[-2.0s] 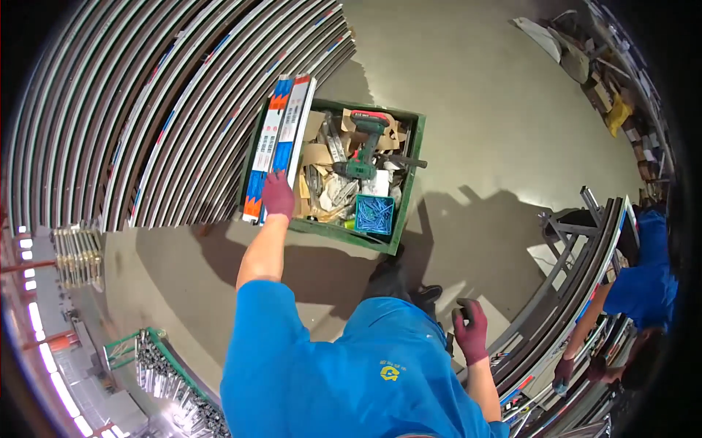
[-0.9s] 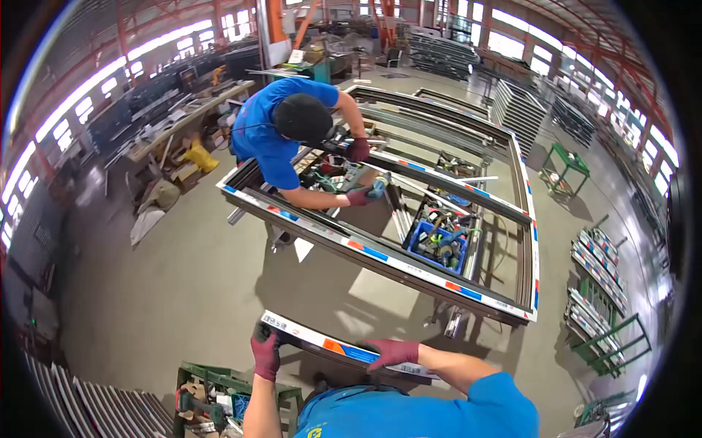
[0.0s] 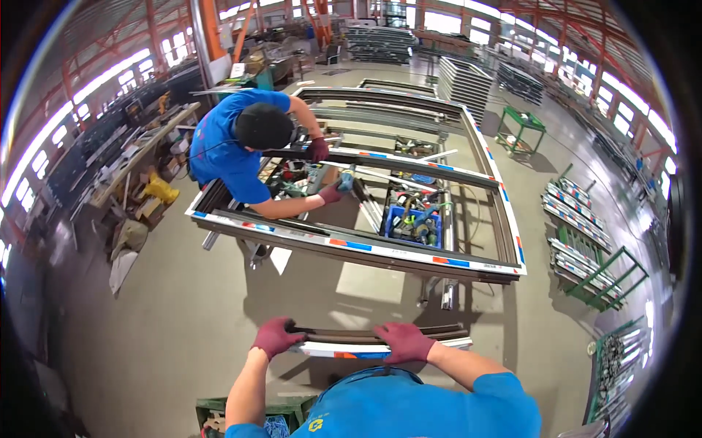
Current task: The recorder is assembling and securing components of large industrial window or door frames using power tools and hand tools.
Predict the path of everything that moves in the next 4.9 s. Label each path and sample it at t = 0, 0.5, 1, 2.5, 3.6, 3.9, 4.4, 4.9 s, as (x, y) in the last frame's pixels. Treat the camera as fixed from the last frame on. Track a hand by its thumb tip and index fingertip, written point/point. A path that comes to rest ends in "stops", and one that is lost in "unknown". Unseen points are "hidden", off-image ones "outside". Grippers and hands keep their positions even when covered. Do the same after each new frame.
short aluminum profile with printed film: (373, 343) (376, 346) (378, 332) (362, 338) (381, 341) (379, 341) (370, 335) (351, 347)
left hand: (299, 336)/(290, 325) (297, 337)/(298, 335) (278, 314)/(282, 313) (307, 315)/(313, 320) (295, 335)/(288, 333) (314, 341)/(305, 339) (347, 347)/(347, 318) (323, 358)/(323, 336)
right hand: (386, 361)/(378, 327) (391, 361)/(380, 329) (397, 351)/(391, 318) (400, 361)/(393, 323) (395, 360)/(392, 328) (392, 359)/(390, 328) (374, 351)/(367, 321) (413, 337)/(420, 330)

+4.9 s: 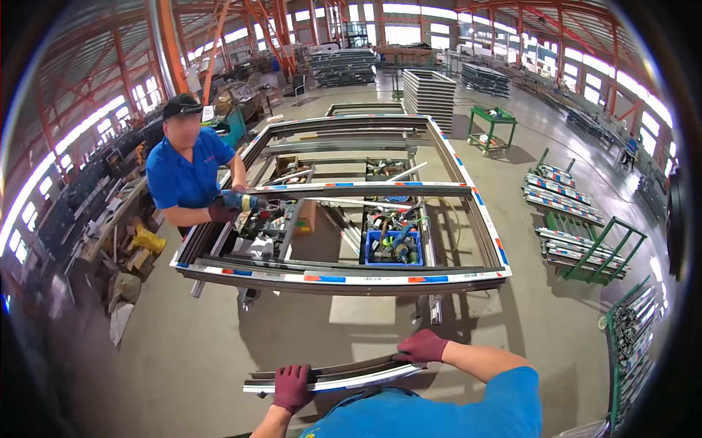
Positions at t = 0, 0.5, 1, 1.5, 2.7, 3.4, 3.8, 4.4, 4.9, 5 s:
short aluminum profile with printed film: (338, 377) (330, 379) (343, 375) (354, 375) (358, 378) (345, 367) (348, 367) stops
left hand: (313, 390)/(309, 370) (302, 392)/(295, 372) (310, 399)/(306, 375) (325, 407)/(321, 386) (331, 413)/(329, 390) (325, 410)/(319, 392) (326, 408)/(315, 388) (333, 407)/(319, 388) stops
right hand: (400, 359)/(406, 351) (396, 354)/(401, 344) (404, 337)/(402, 336) (413, 314)/(405, 322) (411, 331)/(408, 334) (404, 321)/(402, 306) (391, 323)/(390, 311) (388, 355)/(387, 341) (398, 323)/(397, 313) (398, 323)/(398, 313)

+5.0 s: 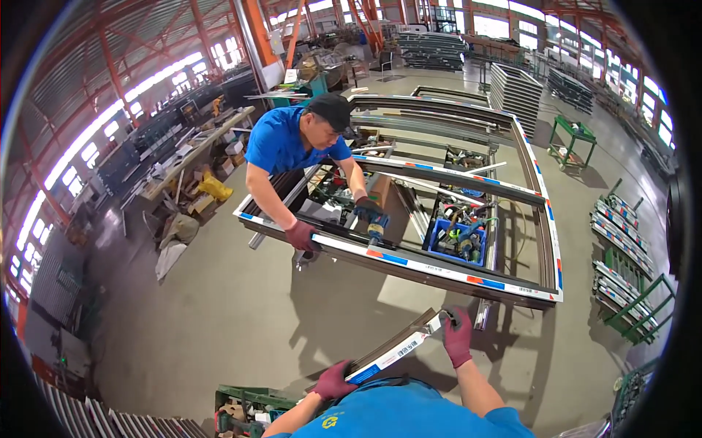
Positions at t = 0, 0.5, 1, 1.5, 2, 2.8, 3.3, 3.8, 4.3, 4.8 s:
short aluminum profile with printed film: (386, 353) (390, 358) (393, 358) (380, 348) (350, 364) (314, 371) (329, 345) (356, 311) (365, 245) (381, 202)
left hand: (358, 386)/(354, 364) (362, 388)/(353, 367) (365, 388)/(357, 366) (354, 385)/(345, 366) (338, 394)/(334, 392) (329, 403)/(328, 406) (339, 385)/(331, 378) (331, 349)/(323, 325) (356, 252)/(362, 224) (371, 230)/(366, 229)
right hand: (447, 318)/(449, 308) (446, 315)/(446, 311) (453, 316)/(453, 312) (463, 289)/(470, 282) (459, 290)/(462, 268) (458, 288)/(459, 276) (464, 285)/(467, 265) (460, 260)/(464, 242) (370, 261)/(382, 246) (379, 196)/(385, 209)

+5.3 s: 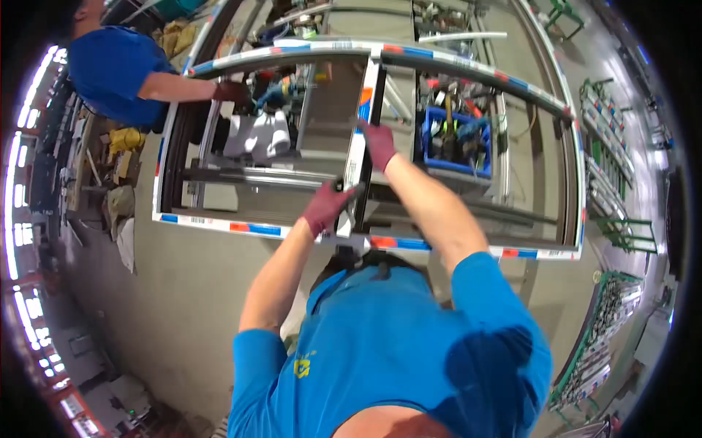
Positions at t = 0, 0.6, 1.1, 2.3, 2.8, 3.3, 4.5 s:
short aluminum profile with printed film: (361, 142) (329, 149) (364, 137) stops
left hand: (360, 188)/(346, 182) (323, 191)/(307, 176) (302, 184)/(304, 170) (321, 141)/(325, 146) (336, 210)/(334, 188) (360, 320)/(372, 308) (356, 378)/(363, 377)
right hand: (356, 120)/(360, 127) (448, 218)/(461, 204) (449, 215)/(459, 202) (424, 215)/(447, 211) (347, 391)/(346, 391) (348, 380)/(347, 382) (349, 384)/(356, 384)

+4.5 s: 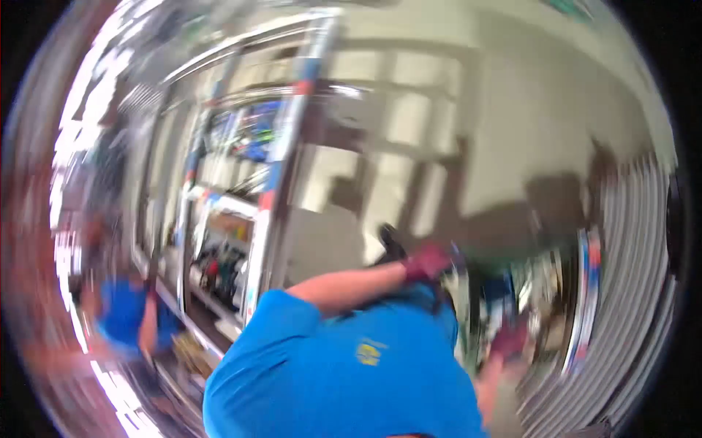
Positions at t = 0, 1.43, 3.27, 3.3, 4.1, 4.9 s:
green cordless drill: (511, 334) (356, 256) (357, 265) (354, 265) (332, 256) (322, 255)
blue screw: hidden (254, 257) (291, 225) (290, 225) (270, 230) (265, 229)
left hand: (449, 270)/(455, 261) (250, 255)/(261, 254) (261, 231)/(263, 233) (262, 227)/(267, 230) (251, 221)/(257, 230) (252, 224)/(258, 227)
right hand: (490, 281)/(497, 271) (365, 261)/(365, 253) (359, 276)/(355, 261) (356, 274)/(353, 260) (328, 271)/(326, 254) (319, 268)/(316, 241)

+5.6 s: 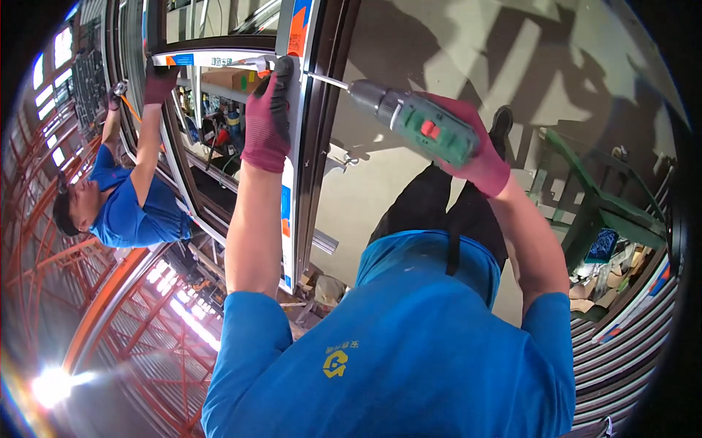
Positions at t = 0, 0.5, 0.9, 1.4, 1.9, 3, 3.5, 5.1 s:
short aluminum profile with printed film: (214, 59) (212, 59) (205, 57) (200, 68) stops
green cordless drill: (423, 125) (426, 108) (434, 95) (466, 178) (454, 204) (457, 124) (458, 109) (537, 288)
blue screw: hidden hidden hidden hidden (324, 136) (359, 64) (335, 58) hidden
left hand: (282, 66)/(292, 79) (253, 63)/(291, 60) (293, 60)/(303, 69) (254, 131)/(253, 112) (310, 137)/(312, 113) (363, 75)/(359, 50) (307, 49)/(284, 28) outside
right hand: (430, 151)/(419, 97) (414, 136)/(419, 93) (429, 118)/(424, 96) (461, 201)/(467, 166) (445, 226)/(440, 188) (447, 143)/(446, 121) (451, 125)/(448, 99) (531, 283)/(558, 277)

